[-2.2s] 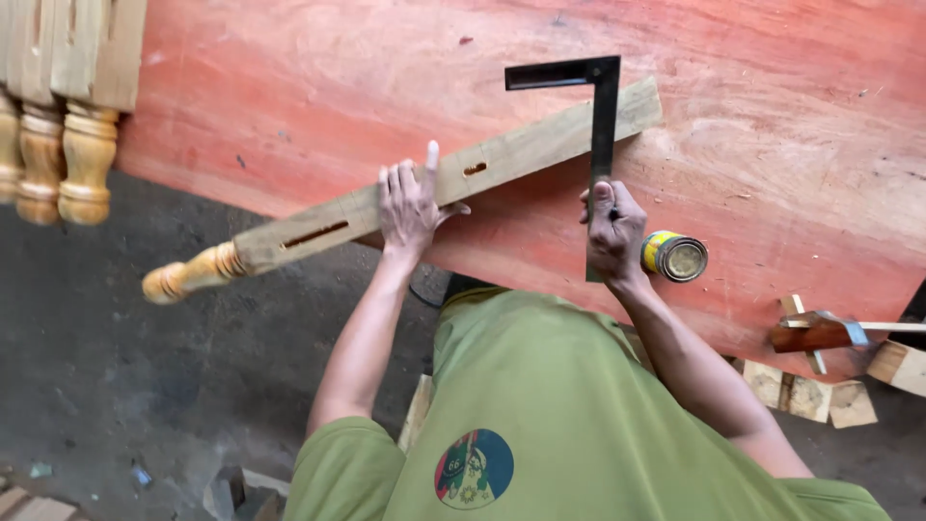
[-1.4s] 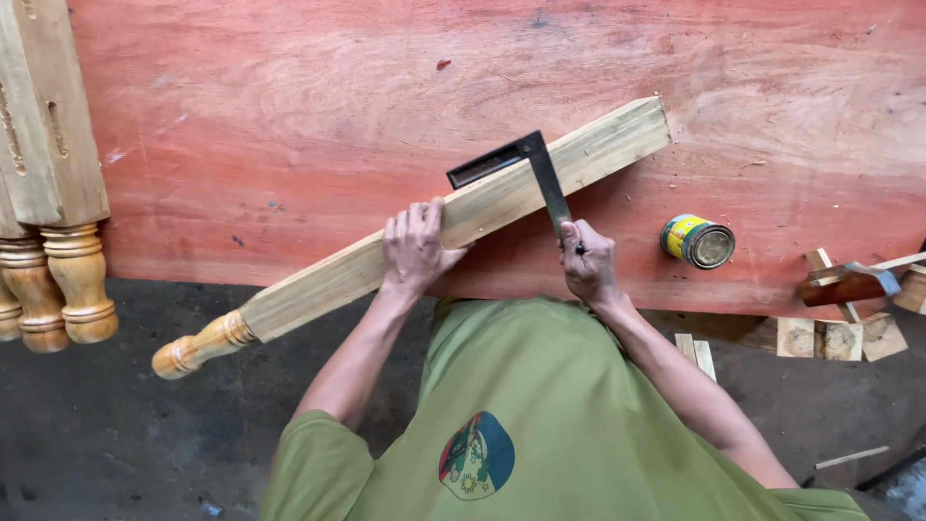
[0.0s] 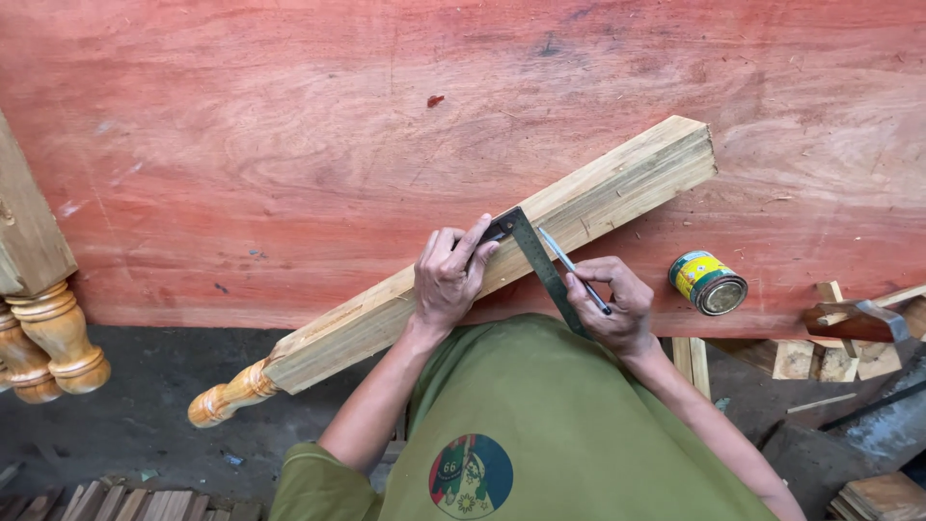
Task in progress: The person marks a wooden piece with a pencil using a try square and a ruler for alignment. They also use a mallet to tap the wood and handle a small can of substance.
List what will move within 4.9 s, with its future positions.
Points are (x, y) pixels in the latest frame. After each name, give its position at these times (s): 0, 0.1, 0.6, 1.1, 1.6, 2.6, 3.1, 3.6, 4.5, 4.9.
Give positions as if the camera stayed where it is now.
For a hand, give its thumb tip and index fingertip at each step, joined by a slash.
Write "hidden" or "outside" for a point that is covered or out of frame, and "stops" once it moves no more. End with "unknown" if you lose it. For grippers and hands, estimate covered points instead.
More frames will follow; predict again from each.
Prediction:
wooden table leg with turned foot: (466, 269) (466, 262) (468, 263) (470, 263) (468, 267) (451, 297) (471, 344) (459, 326) (479, 354) (499, 372)
metal try square: (538, 256) (537, 250) (539, 253) (538, 254) (538, 256) (838, 227) (863, 153) (839, 150) (842, 178) (869, 184)
left hand: (495, 243)/(489, 217) (495, 243)/(489, 217) (495, 243)/(491, 216) (495, 242)/(491, 216) (496, 242)/(490, 217) (506, 299)/(453, 273) (535, 336)/(487, 316) (475, 325)/(455, 312) (495, 338)/(455, 320) (751, 276)/(707, 212)
right hand: (567, 272)/(577, 272) (565, 269)/(574, 271) (564, 266)/(573, 270) (565, 265)/(572, 270) (577, 283)/(582, 285) (798, 291)/(779, 285) (836, 185)/(868, 191) (801, 184)/(835, 177) (721, 191)/(734, 185) (860, 280)/(853, 261)

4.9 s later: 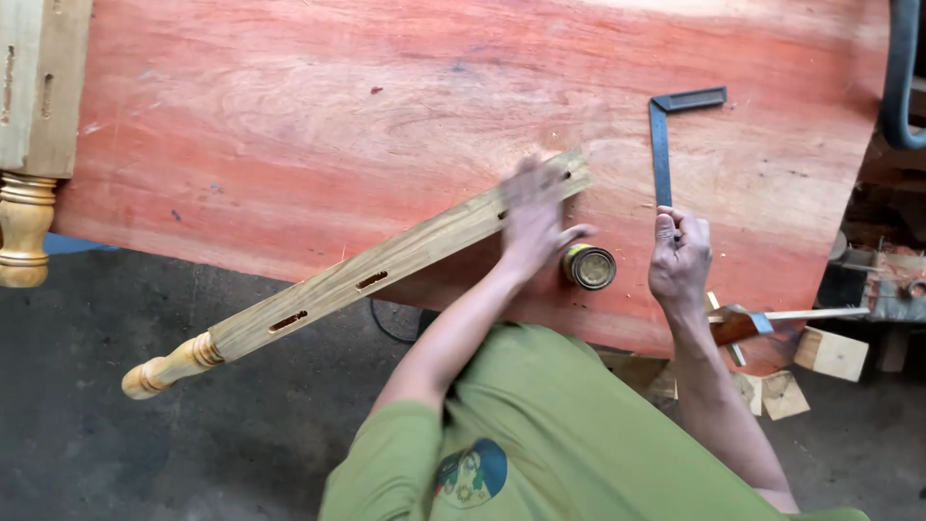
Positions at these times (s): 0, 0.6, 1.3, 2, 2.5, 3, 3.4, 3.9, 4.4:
wooden table leg with turned foot: (369, 269) (380, 268) (380, 268) (380, 267) (388, 261) (389, 260) (380, 263) (366, 272) (363, 272)
metal try square: (661, 152) (660, 153) (642, 130) (465, 199) (477, 195) (477, 195) (465, 199) stops
left hand: (593, 227)/(557, 177) (519, 209)/(457, 170) (466, 193)/(421, 163) (455, 213)/(459, 187) (469, 209)/(471, 189) (468, 210)/(469, 189) (421, 205)/(382, 192) (420, 217)/(404, 212) (421, 217)/(403, 212)
right hand: (663, 217)/(663, 210) (645, 188)/(667, 192) (648, 180)/(654, 170) (594, 120)/(590, 116) (576, 167)/(580, 159) (575, 151)/(579, 153) (576, 150)/(580, 152) (574, 154)/(575, 158) (584, 155)/(579, 151)

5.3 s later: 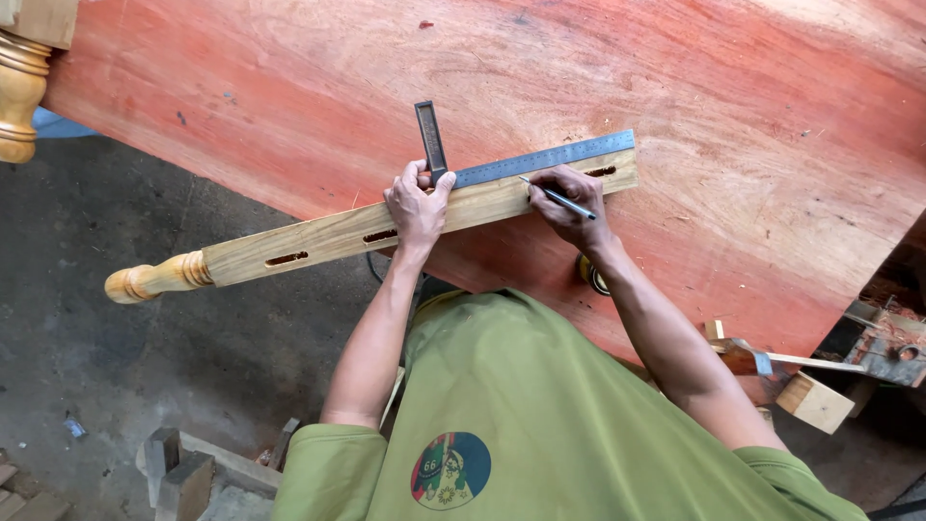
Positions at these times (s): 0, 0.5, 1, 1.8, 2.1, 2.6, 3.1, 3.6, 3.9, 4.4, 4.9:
metal try square: (503, 168) (505, 169) (497, 168) (502, 210) (515, 211) stops
slim marking pen: (558, 198) (556, 199) (604, 209) (550, 300) (561, 309) (568, 282) (551, 227) (539, 205) (543, 203) (539, 205) (538, 211)
left hand: (451, 178)/(432, 168) (451, 177)/(432, 167) (444, 171)/(429, 155) (488, 171)/(456, 169) (499, 166)/(487, 153) (499, 176)/(486, 154) stops
right hand: (531, 185)/(529, 180) (529, 184)/(527, 182) (567, 171)/(561, 163) (524, 273)/(516, 276) (551, 283)/(551, 257) (567, 281)/(556, 262) (542, 224)/(547, 223) (531, 202)/(535, 206) stops

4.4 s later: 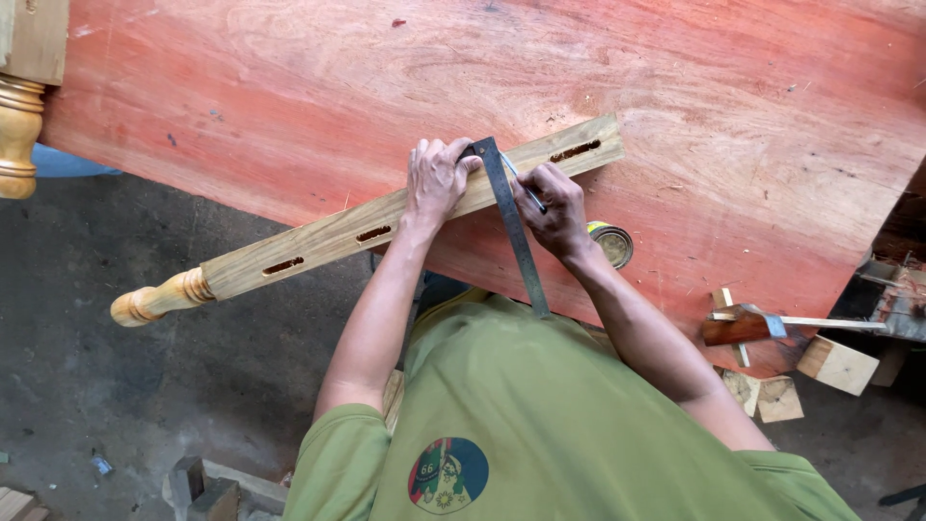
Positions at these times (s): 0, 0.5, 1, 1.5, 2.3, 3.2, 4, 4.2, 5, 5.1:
wooden table leg with turned foot: (376, 223) (377, 224) (377, 224) (375, 229) (376, 229) (429, 214) (448, 197) stops
metal try square: (503, 194) (504, 195) (503, 194) (483, 195) (622, 134) (472, 126) (488, 114) stops
slim marking pen: (524, 182) (524, 189) (523, 183) hidden hidden (524, 204) (527, 192) (529, 192) (591, 159) (580, 147)
left hand: (479, 159)/(469, 147) (480, 159)/(468, 146) (479, 159)/(469, 147) (449, 164)/(442, 158) (407, 235)/(396, 192) (490, 221)/(472, 173) (493, 197)/(504, 150) stops
right hand: (515, 181)/(521, 186) (514, 183)/(522, 190) (513, 179)/(524, 186) (600, 214)/(582, 228) (629, 196)/(616, 181) (503, 178)/(505, 181) (503, 165)/(502, 167) (504, 164)/(503, 167) (606, 133)/(583, 151) (602, 128)/(581, 138)

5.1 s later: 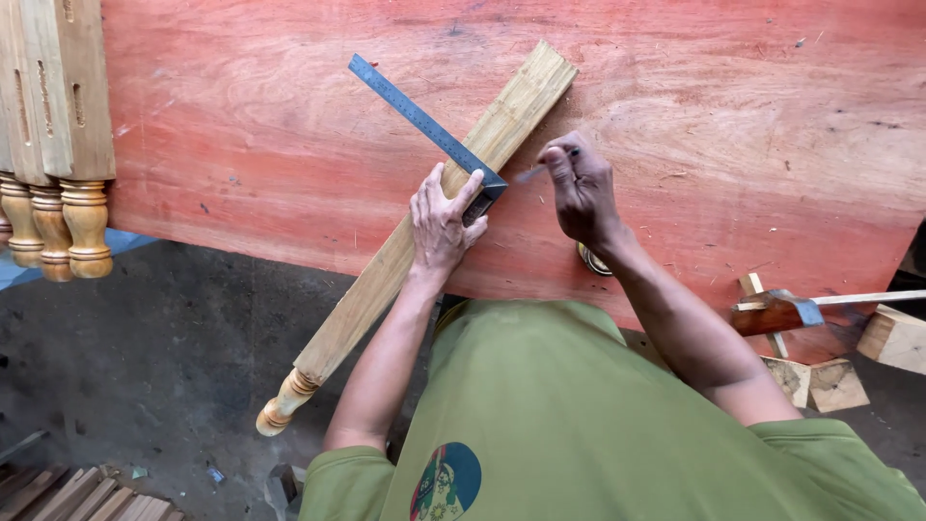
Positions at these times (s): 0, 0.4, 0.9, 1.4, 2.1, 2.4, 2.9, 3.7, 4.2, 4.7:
wooden table leg with turned foot: (425, 232) (423, 235) (422, 236) (422, 237) (401, 249) (391, 248) (376, 231) (369, 221) (365, 239) (325, 198)
metal try square: (450, 145) (450, 144) (450, 145) (450, 146) (616, 70) (753, 95) (732, 101) (693, 113) stops
slim marking pen: (538, 169) (496, 149) (495, 166) (520, 198) hidden hidden hidden hidden hidden hidden
left hand: (482, 218)/(480, 174) (481, 220)/(480, 173) (480, 220)/(480, 172) (479, 220)/(480, 172) (457, 254)/(413, 207) (443, 243)/(400, 194) (417, 216)/(387, 178) (396, 248)/(378, 177) (392, 249)/(387, 190) (357, 213)/(368, 154)
right hand: (555, 149)/(540, 159) (501, 161)/(496, 148) (497, 176)/(501, 170) (514, 197)/(530, 192) (634, 109)/(628, 123) (756, 107)/(737, 141) unknown

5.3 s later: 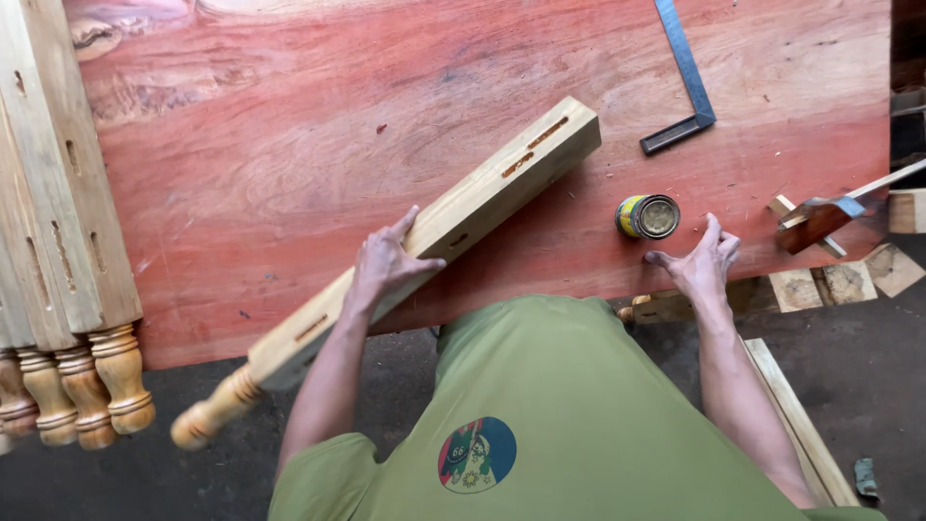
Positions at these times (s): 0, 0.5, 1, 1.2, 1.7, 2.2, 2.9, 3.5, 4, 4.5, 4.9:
wooden table leg with turned foot: (402, 260) (441, 229) (425, 234) (429, 238) (453, 223) (452, 192) (436, 182) stops
slim marking pen: hidden hidden (696, 220) (686, 241) (686, 241) (686, 241) (686, 241) (686, 241) (686, 241) hidden hidden
wooden marking gauge with long beam: (831, 216) (831, 216) (831, 216) (831, 216) (821, 214) (670, 91) (484, 86) (470, 32) (473, 74) outside outside
left hand: (444, 270)/(418, 214) (453, 240)/(418, 205) (450, 273)/(388, 234) (447, 267)/(403, 260) (477, 245)/(430, 251) (476, 223)/(421, 208) (457, 228)/(413, 212) stops
right hand: (646, 256)/(709, 215) (662, 246)/(701, 216) (684, 212)/(709, 194) (748, 203)/(794, 179) (817, 178)/(794, 208) (653, 110)/(647, 43) (441, 82)/(445, 50) (426, 17)/outside (431, 64)/(443, 32) outside outside

